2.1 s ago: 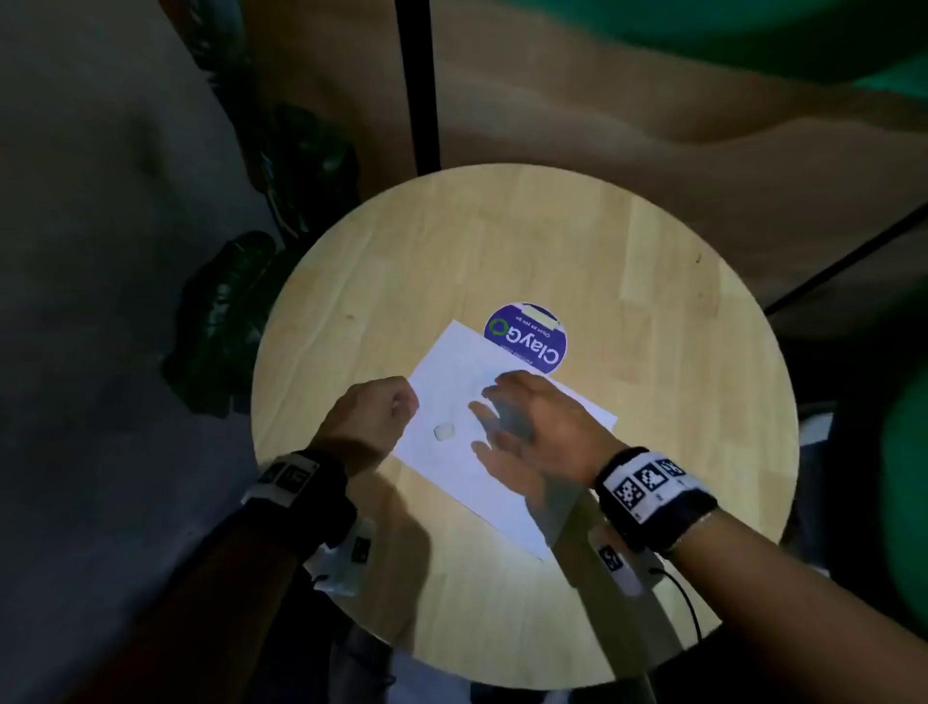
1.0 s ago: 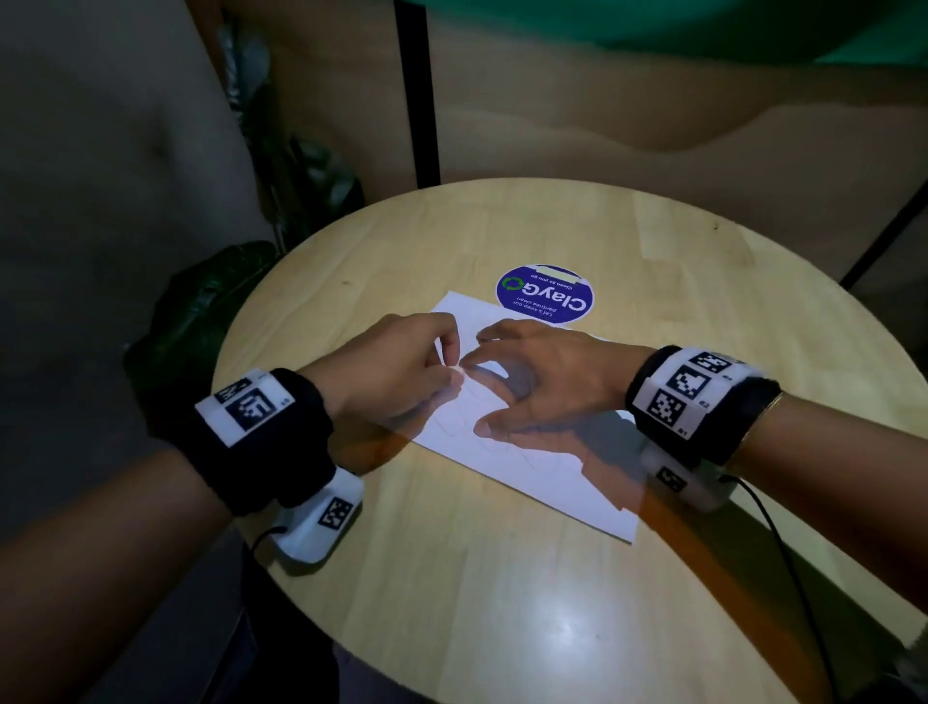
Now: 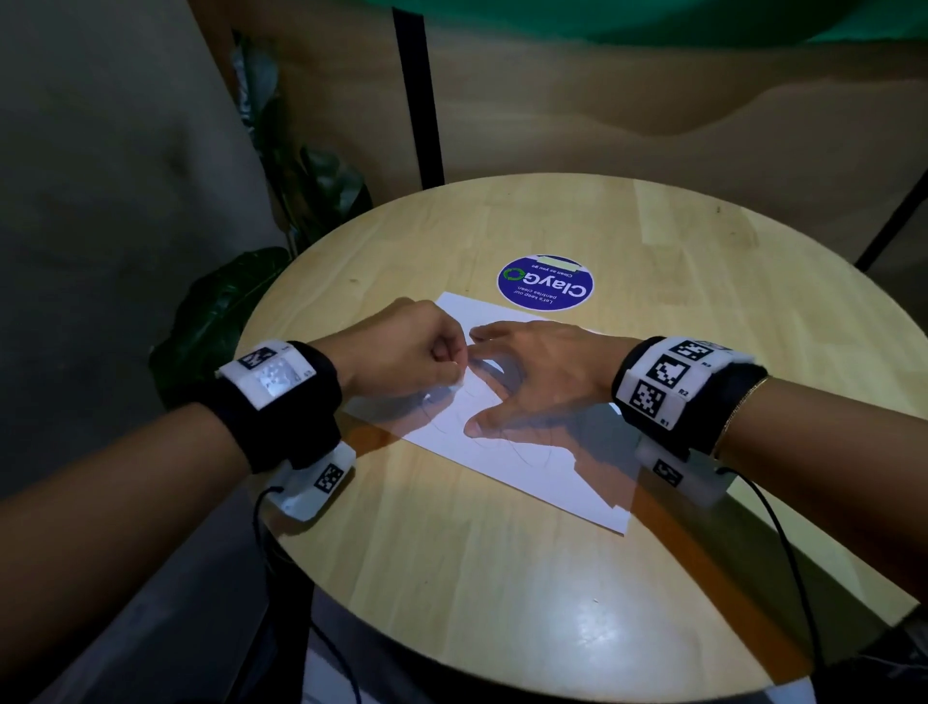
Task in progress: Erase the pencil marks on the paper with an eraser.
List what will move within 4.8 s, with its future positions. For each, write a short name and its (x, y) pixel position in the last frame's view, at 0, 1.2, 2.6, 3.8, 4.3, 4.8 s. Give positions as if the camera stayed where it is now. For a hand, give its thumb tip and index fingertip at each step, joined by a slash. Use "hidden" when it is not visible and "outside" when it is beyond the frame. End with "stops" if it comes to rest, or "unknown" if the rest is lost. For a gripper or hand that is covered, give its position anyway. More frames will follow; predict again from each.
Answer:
small white eraser: (457, 382) (446, 405) (418, 405) (429, 396) (432, 435) (436, 417)
left hand: (460, 373)/(462, 376) (455, 396)/(453, 402) (430, 399)/(426, 399) (440, 386)/(442, 393) (445, 422)/(446, 429) (445, 404)/(445, 409)
right hand: (466, 424)/(463, 361) (469, 441)/(452, 372) (449, 443)/(447, 380) (449, 459)/(442, 377) (450, 460)/(451, 379) (447, 442)/(435, 381)

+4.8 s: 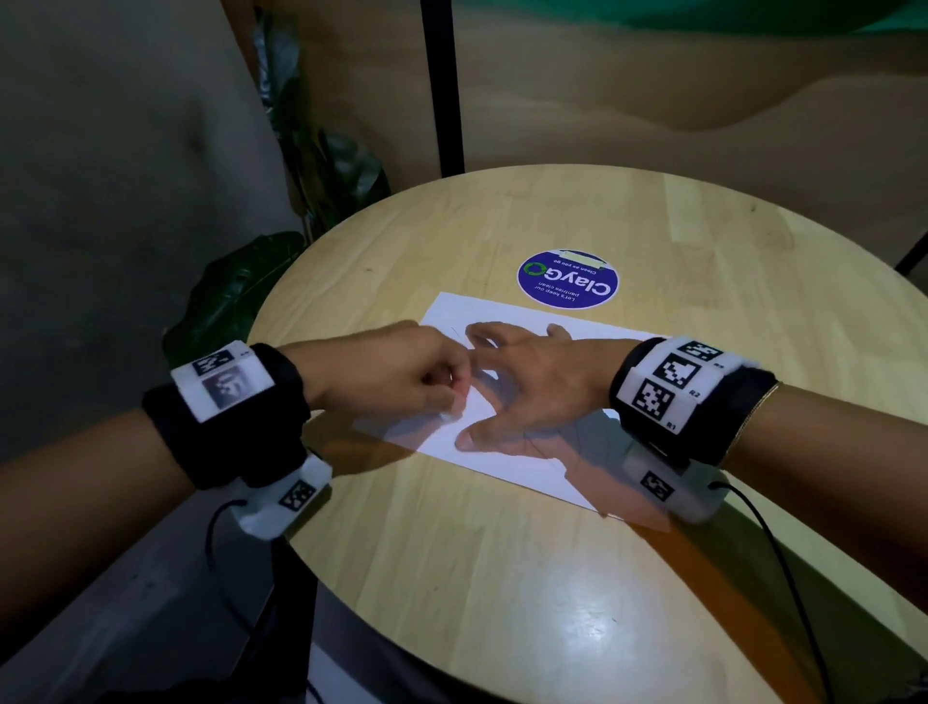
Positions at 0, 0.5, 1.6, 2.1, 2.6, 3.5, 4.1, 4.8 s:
small white eraser: (448, 415) (456, 384) (416, 382) (441, 421) (399, 355) (421, 368) (426, 383) (437, 381)
left hand: (458, 402)/(458, 406) (465, 374)/(467, 380) (428, 373)/(427, 379) (447, 405)/(447, 408) (412, 350)/(409, 356) (430, 359)/(430, 367) (435, 374)/(434, 377) (447, 374)/(448, 381)
right hand: (459, 441)/(448, 376) (456, 441)/(452, 371) (458, 439)/(449, 351) (459, 439)/(444, 361) (460, 439)/(449, 350) (451, 437)/(449, 344) (448, 436)/(459, 358) (446, 439)/(442, 348)

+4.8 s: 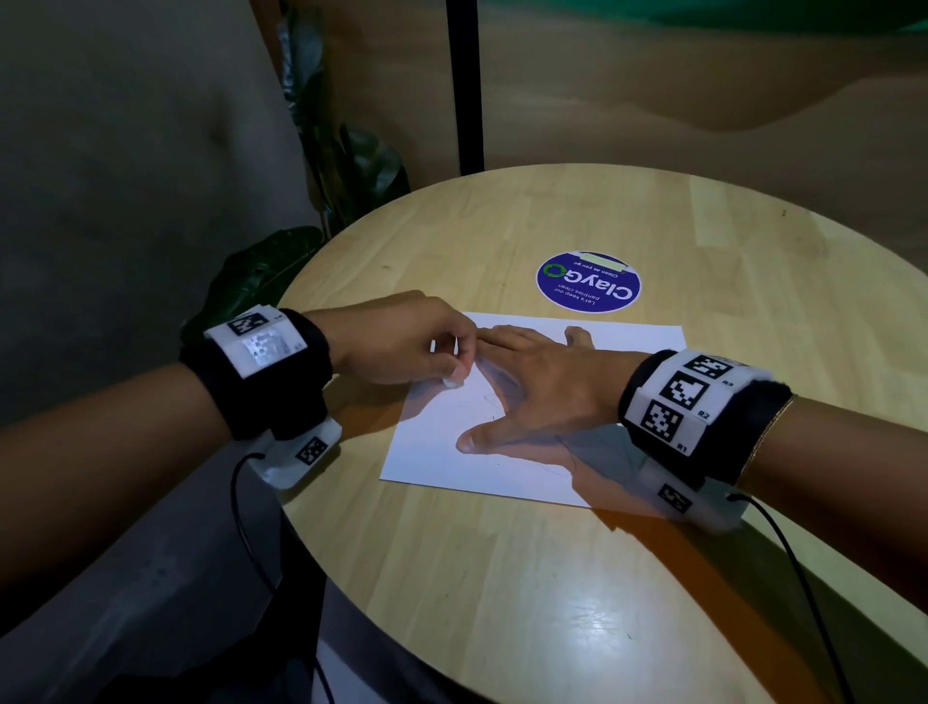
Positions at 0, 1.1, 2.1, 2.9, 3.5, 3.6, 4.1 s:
small white eraser: (452, 382) (466, 386) (482, 410) (489, 379) (491, 405) (486, 422) (469, 371)
left hand: (463, 375)/(464, 382) (478, 378)/(481, 385) (496, 396)/(491, 400) (499, 369)/(497, 373) (498, 395)/(500, 400) (498, 406)/(498, 411) (481, 364)/(479, 367)
right hand: (460, 442)/(458, 349) (479, 447)/(502, 370) (483, 448)/(511, 354) (479, 448)/(499, 340) (483, 450)/(506, 350) (484, 451)/(512, 353) (502, 462)/(508, 364)

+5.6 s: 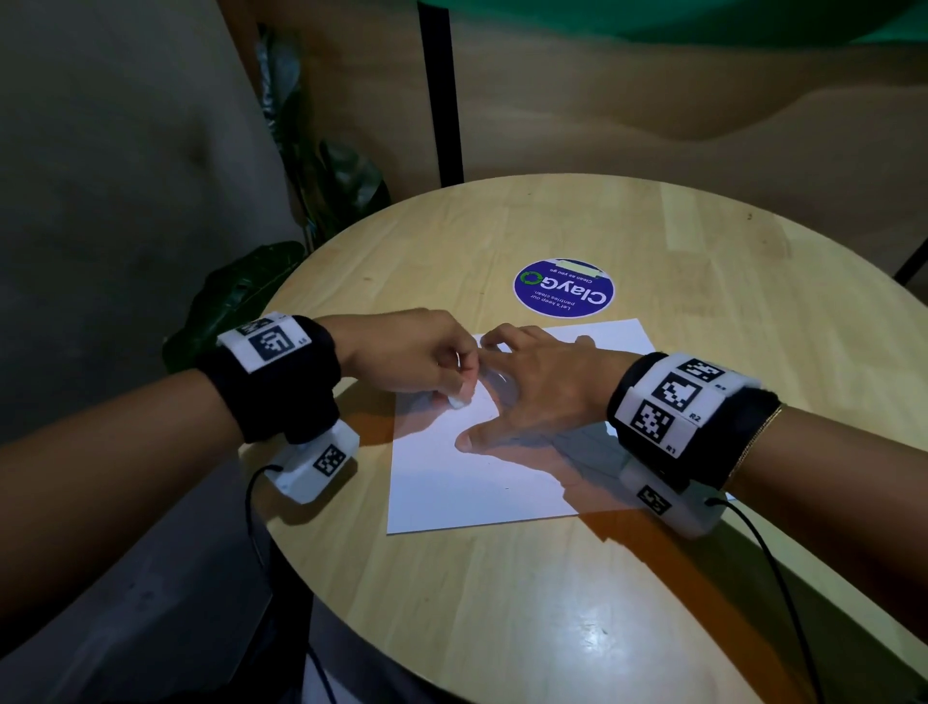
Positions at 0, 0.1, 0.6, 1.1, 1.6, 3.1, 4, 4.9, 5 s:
white sheet of paper with pencil scribbles: (541, 417) (541, 417) (542, 415) (541, 417) (540, 427) (492, 507) (487, 503) (422, 494) (421, 496)
small white eraser: (457, 401) (449, 376) (442, 377) (440, 406) (443, 404) (437, 395) (424, 367) (463, 367) (469, 370)
left hand: (468, 388)/(463, 393) (464, 367)/(460, 374) (454, 369)/(452, 375) (456, 394)/(452, 403) (452, 387)/(447, 391) (448, 376)/(444, 384) (438, 356)/(438, 364) (470, 364)/(467, 363) (476, 365)/(472, 364)
right hand: (461, 443)/(465, 368) (459, 441)/(462, 362) (465, 442)/(470, 365) (484, 453)/(456, 370) (456, 454)/(460, 370) (470, 422)/(503, 397) (467, 429)/(479, 384) (472, 439)/(478, 342) (470, 440)/(475, 343)

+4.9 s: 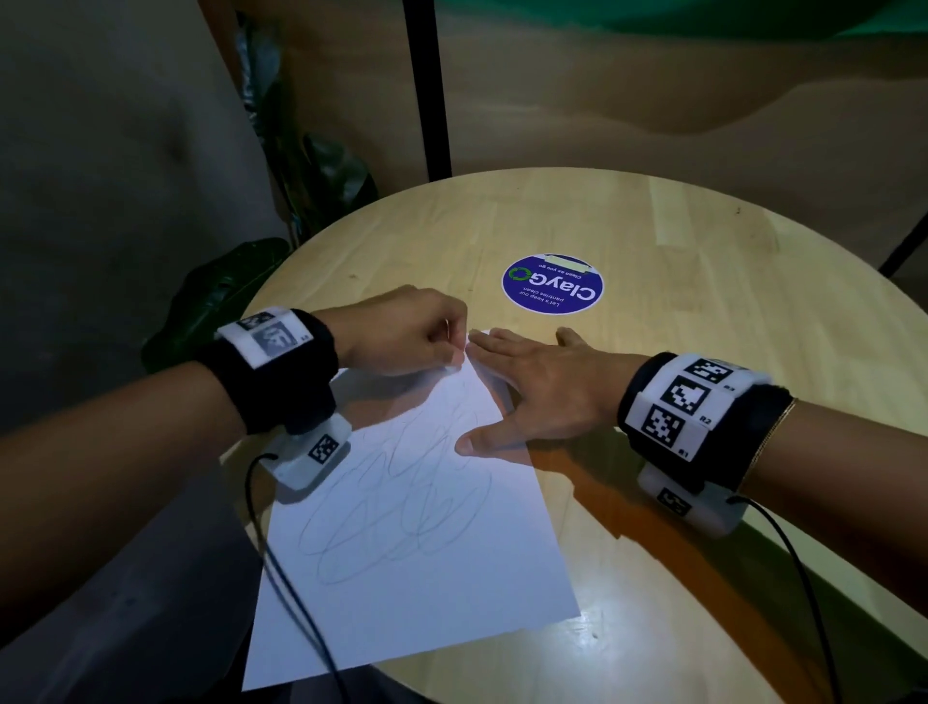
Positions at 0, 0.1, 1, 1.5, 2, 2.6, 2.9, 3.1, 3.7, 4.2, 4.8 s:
white sheet of paper with pencil scribbles: (410, 496) (409, 498) (410, 495) (410, 493) (413, 495) (412, 494) (413, 493) (413, 492) (421, 483) (416, 469) (415, 467)
small white eraser: (451, 366) (457, 370) (465, 396) (446, 382) (439, 399) (435, 407) (446, 398) (454, 438) (465, 420) (476, 418) (477, 410)
left hand: (458, 363)/(455, 362) (464, 364)/(460, 362) (468, 385)/(463, 385) (452, 374)/(453, 377) (448, 389)/(445, 392) (445, 398)/(442, 402) (454, 391)/(455, 393) (461, 421)/(461, 423) (474, 405)/(472, 406) (482, 400)/(478, 399) (483, 397)/(478, 397)
right hand: (460, 440)/(467, 340) (458, 441)/(463, 341) (458, 442)/(455, 346) (459, 440)/(464, 343) (461, 456)/(459, 350) (462, 456)/(461, 349) (459, 455)/(467, 348) (465, 468)/(471, 346) (474, 476)/(459, 358) (473, 463)/(462, 341) (473, 463)/(461, 343)

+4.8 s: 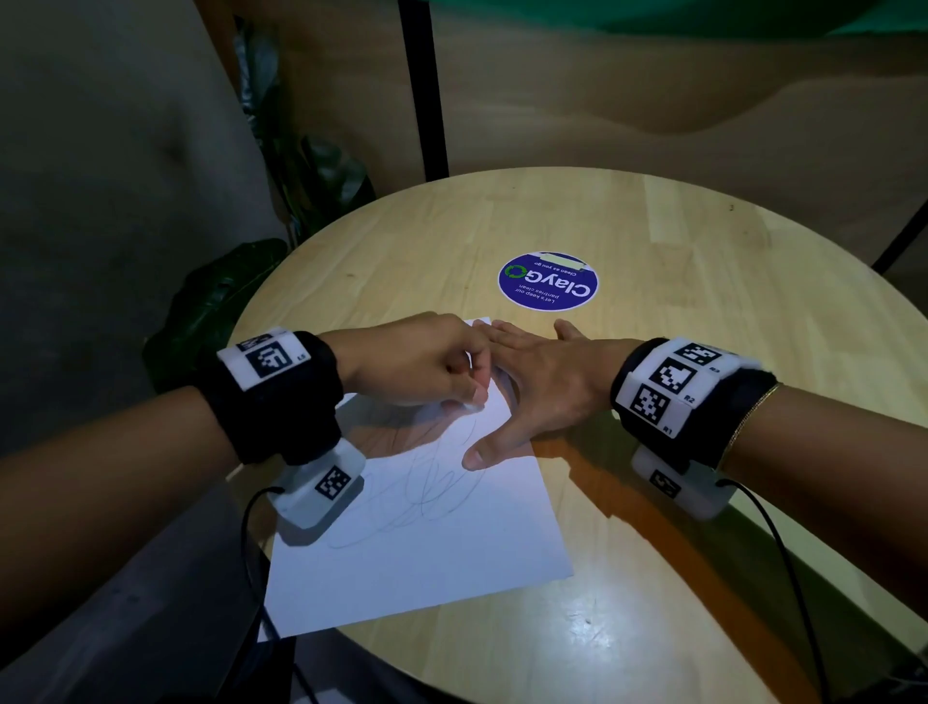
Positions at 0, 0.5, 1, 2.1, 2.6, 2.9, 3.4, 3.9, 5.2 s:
white sheet of paper with pencil scribbles: (412, 462) (412, 463) (411, 461) (407, 463) (407, 456) (406, 459) (395, 451) (417, 458) (438, 468)
small white eraser: (473, 405) (470, 408) (474, 409) (444, 454) (442, 410) (459, 419) (434, 392) (439, 420) (453, 451)
left hand: (478, 392)/(474, 392) (478, 397)/(473, 397) (480, 401)/(477, 403) (455, 438)/(448, 435) (454, 401)/(449, 400) (467, 407)/(469, 409) (447, 383)/(448, 388) (448, 411)/(451, 412) (463, 432)/(469, 436)
right hand: (469, 457)/(457, 340) (470, 458)/(462, 339) (474, 466)/(462, 342) (475, 471)/(449, 352) (473, 465)/(450, 345) (474, 475)/(453, 359) (455, 444)/(446, 352) (455, 452)/(445, 362) (468, 480)/(457, 390)

